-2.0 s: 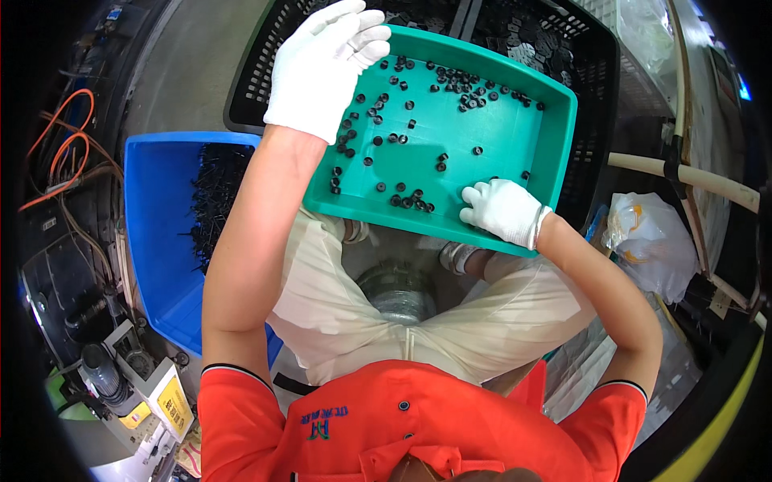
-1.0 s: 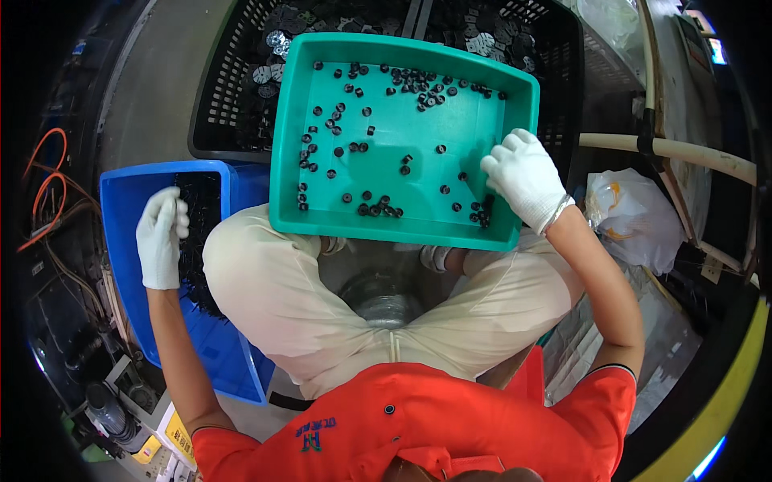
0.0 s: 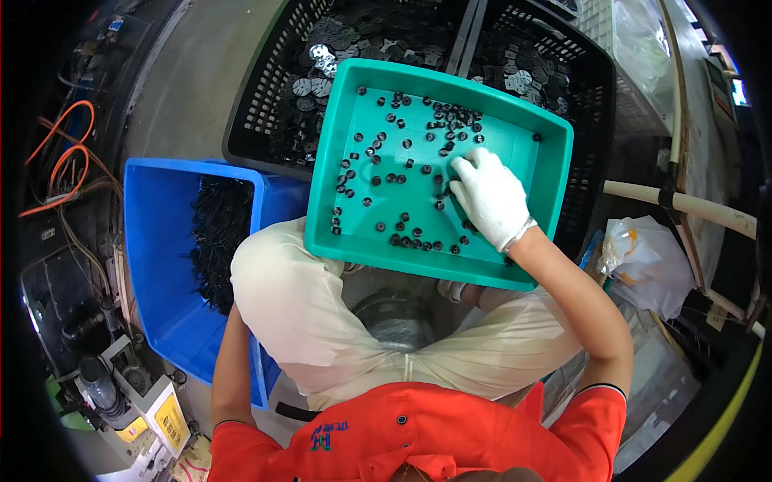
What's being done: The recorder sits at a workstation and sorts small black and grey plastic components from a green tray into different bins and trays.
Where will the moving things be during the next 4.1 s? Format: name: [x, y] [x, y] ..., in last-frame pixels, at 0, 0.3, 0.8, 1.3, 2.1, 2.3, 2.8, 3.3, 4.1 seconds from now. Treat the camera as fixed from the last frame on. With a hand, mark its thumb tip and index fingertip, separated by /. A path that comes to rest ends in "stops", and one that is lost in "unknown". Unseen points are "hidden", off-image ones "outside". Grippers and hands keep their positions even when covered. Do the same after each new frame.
left hand: [244, 257]/[252, 255] [247, 258]/[255, 258] [245, 259]/[253, 258] [248, 265]/[254, 265] [258, 251]/[261, 251] [250, 260]/[252, 260] [214, 316]/[218, 319] [234, 304]/[233, 291] [201, 270]/[199, 256]
right hand: [462, 182]/[464, 160] [442, 177]/[440, 146] [497, 217]/[493, 207] [506, 207]/[502, 204] [447, 173]/[451, 170] [291, 248]/[294, 242] [204, 336]/[203, 333] [232, 358]/[227, 352] [598, 212]/[591, 199]

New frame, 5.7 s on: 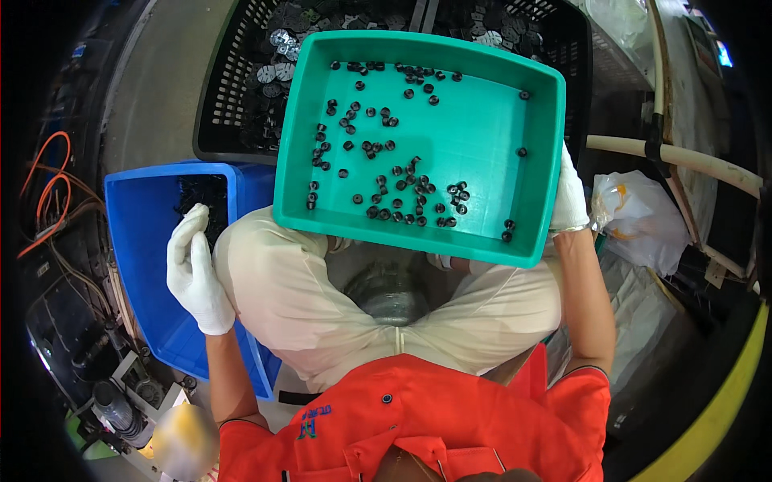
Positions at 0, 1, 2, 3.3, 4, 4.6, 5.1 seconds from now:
green plastic tray: [420, 146] hidden hidden [336, 2] [365, 24] [357, 33] [343, 44]
red plastic tray: hidden hidden hidden [526, 392] [555, 374] [558, 387] [579, 384]

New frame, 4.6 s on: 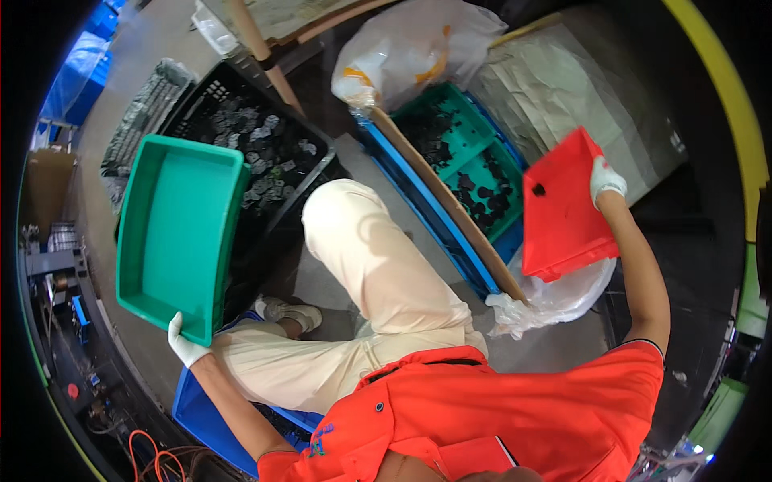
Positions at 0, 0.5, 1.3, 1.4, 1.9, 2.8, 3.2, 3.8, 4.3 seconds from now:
green plastic tray: [179, 235] [176, 248] [127, 291] [135, 276] [141, 266] [150, 270] [150, 273] [149, 268] [142, 274]
red plastic tray: [569, 207] [562, 183] [232, 231] [233, 229] [241, 229] stops
green plastic tray: [485, 189] [485, 189] [485, 189] [485, 189] [469, 199] [511, 142] [487, 120] [520, 197] [477, 199]
left hand: [176, 317]/[177, 303] [182, 322]/[178, 307] [160, 359]/[159, 347] [161, 350]/[162, 339] [156, 334]/[160, 327] [170, 343]/[173, 334] [171, 347]/[173, 339] [163, 338]/[166, 332] [149, 325]/[154, 322]
right hand: [595, 189]/[601, 157] [624, 170]/[624, 149] [278, 208]/[284, 189] [273, 210]/[281, 190] [494, 228]/[500, 233] [538, 106]/[535, 91] [480, 84]/[489, 80] [560, 216]/[569, 210] [491, 237]/[499, 238]

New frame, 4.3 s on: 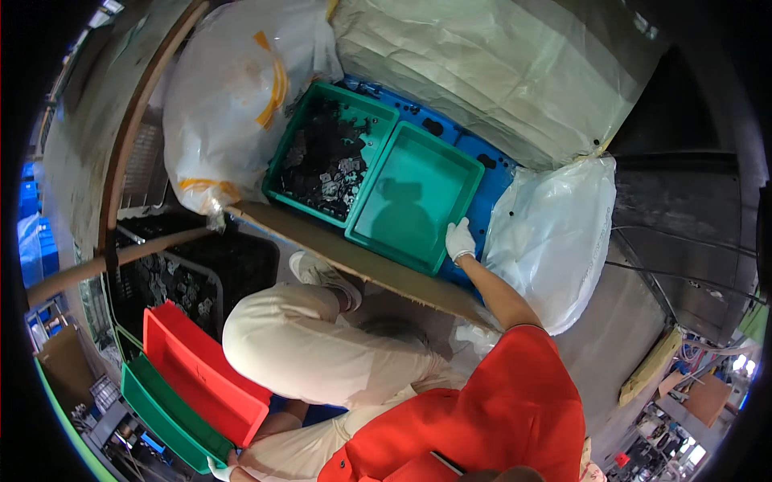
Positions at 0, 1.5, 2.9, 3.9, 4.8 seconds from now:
green plastic tray: [172, 416] [162, 427] [161, 455] [230, 234] [506, 228]
left hand: [200, 449]/[202, 443] [183, 436]/[186, 430] outside [218, 399]/[214, 383] [187, 392]/[183, 381]
right hand: [452, 226]/[463, 221] [458, 148]/[469, 152] [422, 132]/[415, 117] [356, 353]/[332, 252] [539, 231]/[563, 220]

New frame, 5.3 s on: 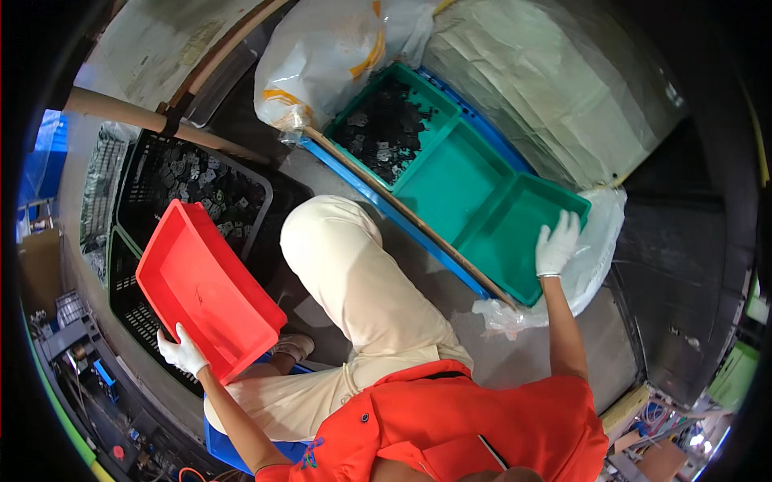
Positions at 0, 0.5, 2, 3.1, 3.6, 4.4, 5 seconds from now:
green plastic tray: [526, 236] [546, 186] stops
red plastic tray: [209, 292] [209, 321] [212, 269] [312, 142] [358, 102] [323, 101] [318, 102]
green plastic tray: [392, 124] [388, 134] [425, 118] [481, 182] [486, 169] stops
left hand: [175, 324]/[157, 332] [189, 355]/[187, 351] [163, 294]/[157, 279] [218, 138]/[226, 125] [270, 114]/[267, 106] [274, 149]/[263, 137] [272, 154]/[260, 147]
right hand: [549, 227]/[566, 211] [441, 98]/[447, 94] [458, 66]/[477, 67] [523, 146]/[534, 147] [363, 142]/[366, 141] [434, 111]/[433, 101] [411, 98]/[410, 92]

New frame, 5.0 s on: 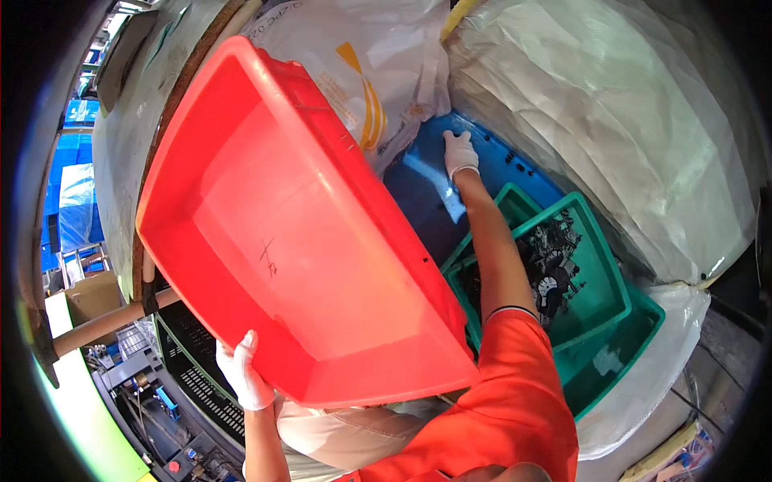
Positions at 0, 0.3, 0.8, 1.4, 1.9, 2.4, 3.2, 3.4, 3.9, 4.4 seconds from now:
red plastic tray: [293, 235] [317, 220] [361, 169] [361, 169] [409, 188] [416, 207] [388, 202] [397, 198] [411, 192] [414, 213]
green plastic tray: [543, 275] [543, 275] [543, 275] [543, 275] [543, 275] [539, 284] [517, 277] [409, 269] [237, 382] [201, 462]
left hand: [247, 334]/[238, 315] [243, 310]/[233, 288] [251, 164]/[251, 151] [256, 157]/[251, 146] [353, 161]/[349, 152] [362, 185]/[352, 175] [447, 304]/[428, 245] [317, 313]/[324, 281] [203, 442]/[203, 414] [220, 453]/[224, 435]
right hand: [449, 146]/[446, 137] [491, 194]/[487, 179] [490, 228]/[491, 222] [441, 190]/[435, 184] [502, 324]/[504, 319] [543, 341]/[550, 333] [581, 338]/[580, 320] [568, 294]/[551, 276] [338, 210]/[338, 187] [400, 233]/[416, 203]

